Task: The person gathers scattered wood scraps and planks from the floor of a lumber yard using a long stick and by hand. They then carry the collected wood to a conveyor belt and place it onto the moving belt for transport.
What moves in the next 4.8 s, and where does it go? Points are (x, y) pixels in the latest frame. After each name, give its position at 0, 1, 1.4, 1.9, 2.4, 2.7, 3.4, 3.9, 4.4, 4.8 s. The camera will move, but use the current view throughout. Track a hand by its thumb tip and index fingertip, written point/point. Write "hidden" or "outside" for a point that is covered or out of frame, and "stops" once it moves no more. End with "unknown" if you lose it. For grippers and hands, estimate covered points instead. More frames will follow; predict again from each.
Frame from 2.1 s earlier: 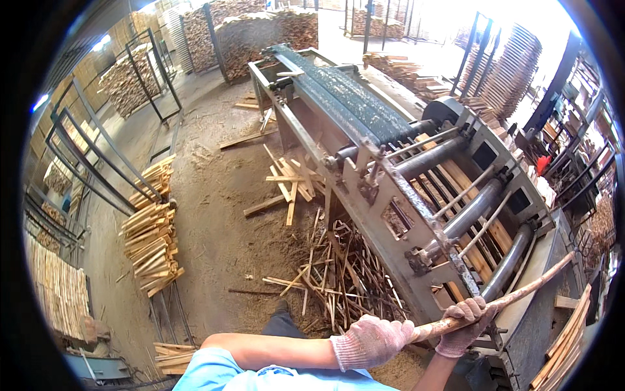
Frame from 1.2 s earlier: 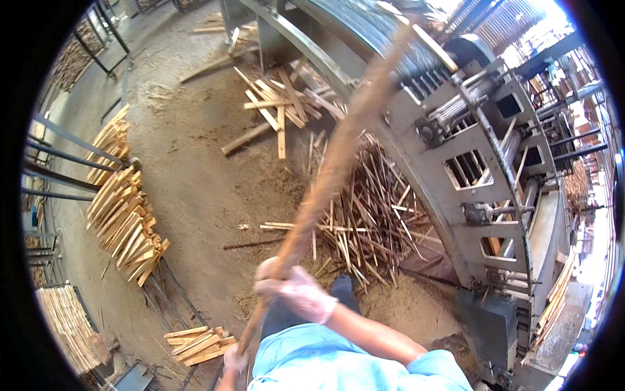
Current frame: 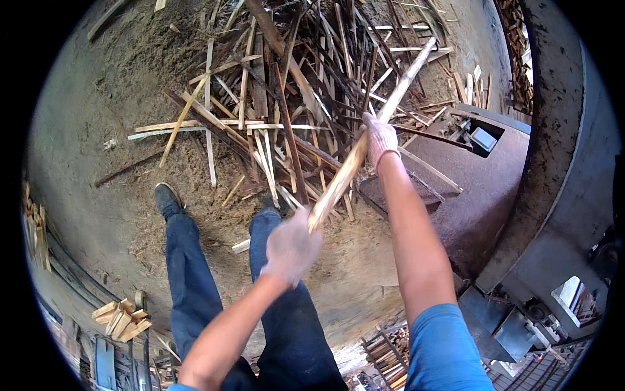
long wooden-handled rake: (369, 139) (374, 132) (378, 109) (305, 162) (338, 171) (262, 207) (216, 230) (227, 209) (316, 365) (464, 373)
left hand: (314, 231)/(308, 221) (285, 192)/(286, 181) (324, 170)/(321, 163) (240, 372)/(231, 365) (267, 310)/(256, 297) (205, 384)/(195, 375) outside (153, 382)/(149, 375) (64, 324)/(60, 309) (67, 280)/(64, 270)
right hand: (365, 115)/(365, 123) (393, 102)/(390, 108) (364, 102)/(362, 108) (238, 294)/(252, 291) (351, 112)/(347, 124) (249, 189)/(248, 195) (181, 266)/(184, 274) (151, 314)/(156, 313) (198, 360)/(187, 344) outside

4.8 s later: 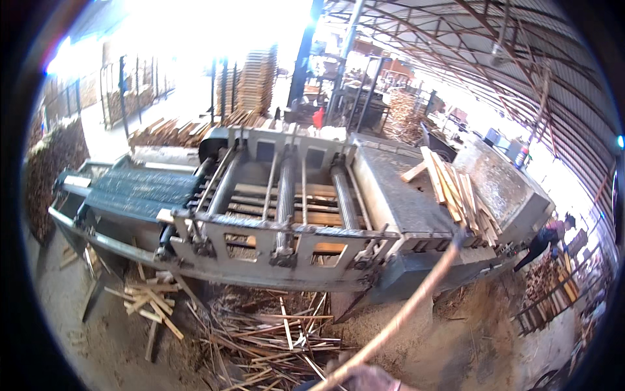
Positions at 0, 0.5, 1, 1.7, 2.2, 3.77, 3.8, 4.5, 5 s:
long wooden-handled rake: (405, 313) (328, 173) (287, 177) (315, 171) hidden hidden hidden hidden hidden
left hand: outside (226, 262)/(218, 271) (189, 239)/(186, 234) (276, 367)/(275, 362) (267, 366)/(264, 365) (215, 337)/(215, 334) (219, 333)/(219, 330) (265, 304)/(262, 304) (264, 315)/(259, 319)
right hand: (351, 369)/(338, 367) (306, 356)/(288, 343) outside outside outside outside outside (283, 384)/(276, 378) (272, 374)/(270, 368)

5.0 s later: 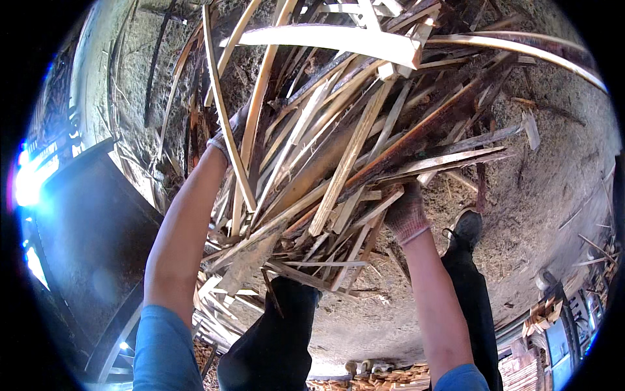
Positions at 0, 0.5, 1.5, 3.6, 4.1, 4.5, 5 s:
bundle of thin wood scraps: (327, 142) (336, 164) hidden hidden hidden hidden hidden
left hand: (248, 99)/(257, 113) (243, 107)/(254, 120) (174, 239)/(228, 256) unknown
right hand: (399, 171)/(382, 165) (407, 170)/(385, 165) (496, 336)/(463, 315) unknown

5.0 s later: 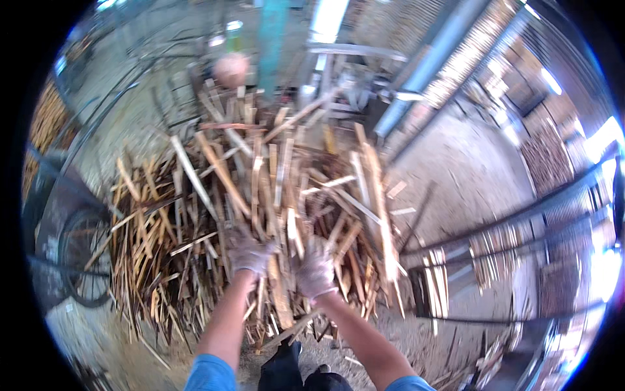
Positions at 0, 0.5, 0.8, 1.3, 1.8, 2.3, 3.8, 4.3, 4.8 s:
bundle of thin wood scraps: (273, 210) (395, 315) (395, 315) (395, 315) (395, 315) (395, 315) hidden hidden hidden
left hand: (280, 239)/(233, 218) (271, 373)/(269, 353) outside/(332, 385) (315, 349)/(310, 342) (398, 361)/(394, 355) (363, 371)/(356, 362) (440, 362)/(435, 357) (434, 374)/(430, 370) (431, 367)/(426, 359)
right hand: (292, 264)/(303, 240) outside outside outside unknown

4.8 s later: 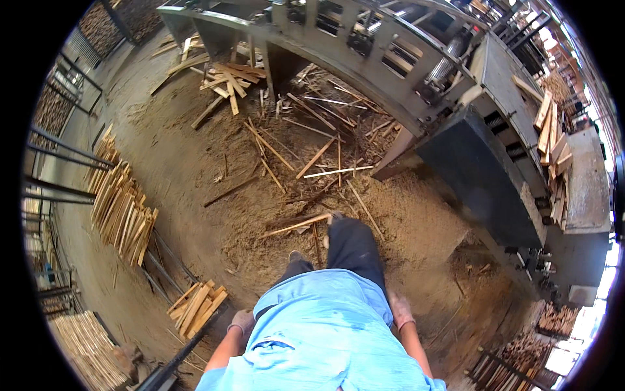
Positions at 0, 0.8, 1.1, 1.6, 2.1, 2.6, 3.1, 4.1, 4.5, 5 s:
left hand: (257, 310)/(253, 310) (268, 271)/(264, 272) (268, 270)/(263, 271) (234, 223)/(233, 229) (237, 236)/(239, 243) (247, 248)/(249, 256) (185, 232)/(189, 234) (171, 196)/(173, 199) (160, 145)/(164, 152) (167, 133)/(170, 139)
right hand: (389, 290)/(386, 292) (422, 234)/(419, 237) (401, 260)/(403, 265) (376, 235)/(378, 241) (363, 205)/(367, 208) (349, 138)/(351, 144) (284, 162)/(295, 167) (227, 77)/(236, 80) (228, 71)/(239, 75) (236, 76)/(248, 75)

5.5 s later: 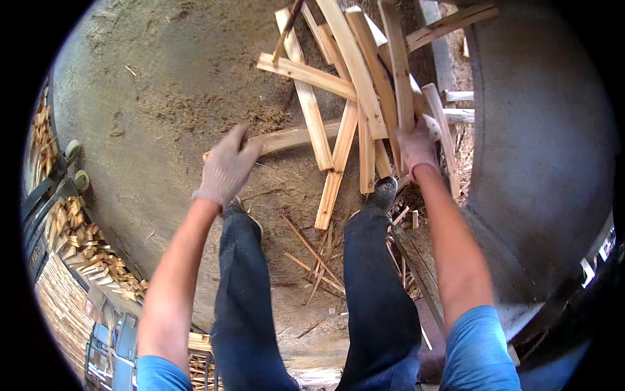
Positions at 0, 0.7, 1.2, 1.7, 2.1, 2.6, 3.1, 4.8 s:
thin dark bark strip: (286, 29) (283, 22) (212, 67) (275, 208) (285, 203) stops
narrow pale wooden slat: hidden hidden (433, 90) (427, 97) (406, 98) (375, 124) (292, 119) hidden
wide tan wooden planks: (391, 73) (392, 89) (390, 91) (390, 97) (379, 98) (375, 90) (370, 80) (282, 105)
left hand: (257, 142)/(243, 129) (278, 46)/(263, 46) (196, 142)/(193, 146) (307, 250)/(291, 246) (322, 111)/(293, 110) (315, 121)/(294, 116) (297, 120)/(278, 120) (300, 145)/(277, 135)
right hand: (397, 131)/(409, 132) (385, 135)/(406, 124) (406, 125)/(429, 113) (417, 129)/(431, 128) (407, 138)/(420, 124) (357, 150)/(378, 137) (368, 120)/(399, 101) (289, 152)/(302, 140)

